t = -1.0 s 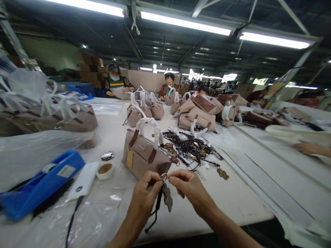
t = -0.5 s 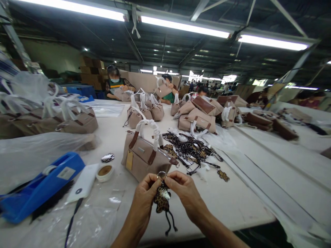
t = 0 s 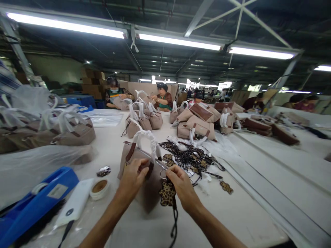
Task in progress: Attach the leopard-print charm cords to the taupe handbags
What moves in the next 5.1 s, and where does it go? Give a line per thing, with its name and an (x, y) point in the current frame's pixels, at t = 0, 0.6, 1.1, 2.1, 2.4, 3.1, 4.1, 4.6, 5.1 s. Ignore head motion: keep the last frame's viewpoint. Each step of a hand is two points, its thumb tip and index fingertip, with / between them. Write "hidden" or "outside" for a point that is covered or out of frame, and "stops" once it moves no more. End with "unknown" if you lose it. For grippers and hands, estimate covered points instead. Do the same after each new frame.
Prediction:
taupe handbag with white-wrapped handles: (144, 176) (143, 174) (142, 177) (137, 179) (140, 181) (141, 174) stops
leopard-print charm with black cord: (168, 192) (163, 177) (157, 175) (152, 187) (151, 180) (150, 184) (148, 185) stops
left hand: (147, 168)/(149, 162) (156, 159)/(154, 162) (157, 162)/(155, 165) (152, 165)/(153, 169) (152, 168)/(153, 170) (153, 167)/(153, 169) (149, 184)/(147, 180) unknown
right hand: (166, 170)/(168, 177) (162, 162)/(164, 166) (159, 160)/(160, 164) (154, 164)/(156, 170) (154, 169)/(159, 169) (155, 169)/(157, 174) (154, 195)/(152, 189) (213, 185)/(210, 182) (207, 190)/(203, 187)

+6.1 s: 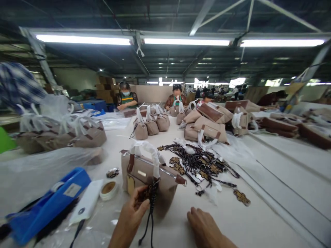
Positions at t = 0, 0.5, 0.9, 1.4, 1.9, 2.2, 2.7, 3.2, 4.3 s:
leopard-print charm with black cord: (152, 192) (155, 187) (155, 187) (157, 183) (156, 187) (157, 196) (154, 190) (157, 191) (152, 195)
left hand: (149, 199)/(147, 189) outside (161, 219)/(163, 217) (156, 184)/(157, 186) (156, 189)/(158, 186) (154, 184)/(156, 188) (152, 194)/(153, 203) (152, 186)/(152, 181) (151, 186)/(155, 185)
right hand: (198, 227)/(190, 225) (190, 242)/outside (186, 210)/(190, 218) (163, 189)/(160, 190) (163, 186)/(156, 181) (161, 186)/(155, 186) (158, 191)/(154, 189) (160, 192)/(159, 196) (160, 184)/(158, 190)

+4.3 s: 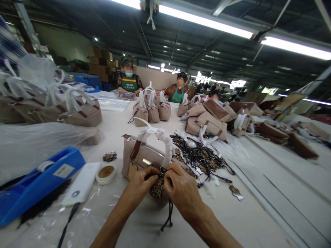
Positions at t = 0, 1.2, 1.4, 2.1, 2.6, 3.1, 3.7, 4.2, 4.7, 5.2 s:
taupe handbag with white-wrapped handles: (152, 167) (152, 167) (150, 164) (150, 165) (150, 166) (153, 177) (153, 171) (153, 173) (154, 170) (153, 167)
leopard-print charm with black cord: (159, 186) (166, 183) (163, 181) (163, 180) (163, 183) (159, 181) (166, 183) (162, 182) stops
left hand: (158, 176)/(162, 176) (153, 161)/(153, 168) (155, 160)/(154, 165) (157, 171)/(162, 171) (157, 172)/(162, 171) (159, 169)/(162, 168) (154, 178)/(158, 182) (146, 188)/(146, 194) (151, 162)/(146, 164) (157, 170)/(162, 172)
right hand: (169, 175)/(166, 181) (178, 175)/(173, 169) (171, 172)/(169, 167) (168, 169)/(166, 167) (168, 172)/(165, 168) (166, 174)/(165, 167) (167, 167)/(167, 163) (167, 169)/(167, 162) (166, 170)/(166, 164) (166, 170)/(164, 164)

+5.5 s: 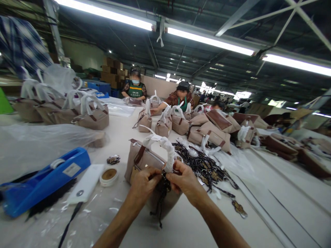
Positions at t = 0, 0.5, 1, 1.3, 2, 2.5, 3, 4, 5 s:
taupe handbag with white-wrapped handles: (154, 174) (153, 173) (150, 175) (150, 175) (147, 172) (147, 174) (149, 176) (151, 175) (152, 177)
leopard-print charm with black cord: (163, 187) (166, 186) (166, 187) (166, 187) (165, 191) (167, 192) (165, 196) (166, 195) (168, 197)
left hand: (161, 175)/(164, 178) (165, 170)/(164, 173) (165, 171)/(163, 174) (165, 174)/(164, 176) (167, 173)/(166, 176) (168, 174)/(166, 175) (167, 176)/(166, 178) (170, 176)/(168, 179) (170, 176)/(169, 181)
right hand: (166, 176)/(165, 170) (173, 174)/(168, 176) (170, 171)/(166, 178) (170, 172)/(169, 176) (174, 165)/(171, 163) (173, 174)/(167, 176) (168, 177)/(169, 176) (175, 178)/(172, 183) (171, 182)/(169, 181)

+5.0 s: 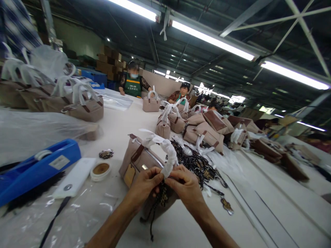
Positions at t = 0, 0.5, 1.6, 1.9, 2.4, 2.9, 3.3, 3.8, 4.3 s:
leopard-print charm with black cord: (162, 195) (165, 190) (161, 200) (164, 193) (152, 211) (152, 209) (153, 207) (155, 202) (157, 201)
left hand: (166, 174)/(164, 179) (163, 177)/(166, 172) (170, 185)/(169, 187) (170, 187)/(164, 186) (163, 186)/(160, 186) (162, 187)/(161, 187) (161, 186)/(160, 188) (164, 186)/(162, 191) (165, 187)/(166, 188)
right hand: (167, 180)/(164, 179) (179, 180)/(179, 184) (178, 181)/(176, 178) (173, 189)/(172, 189) (166, 185)/(163, 186) (166, 186)/(163, 186) (166, 185)/(161, 184) (166, 186)/(162, 189) (168, 185)/(164, 186)

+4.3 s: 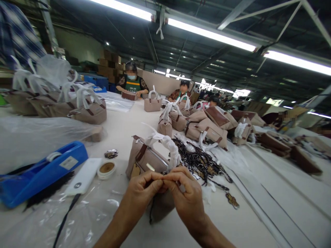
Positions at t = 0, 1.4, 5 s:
taupe handbag with white-wrapped handles: (154, 172) (154, 172) (140, 156)
right hand: (168, 179)/(164, 180) (167, 180)/(166, 184) (160, 130)/(158, 129)

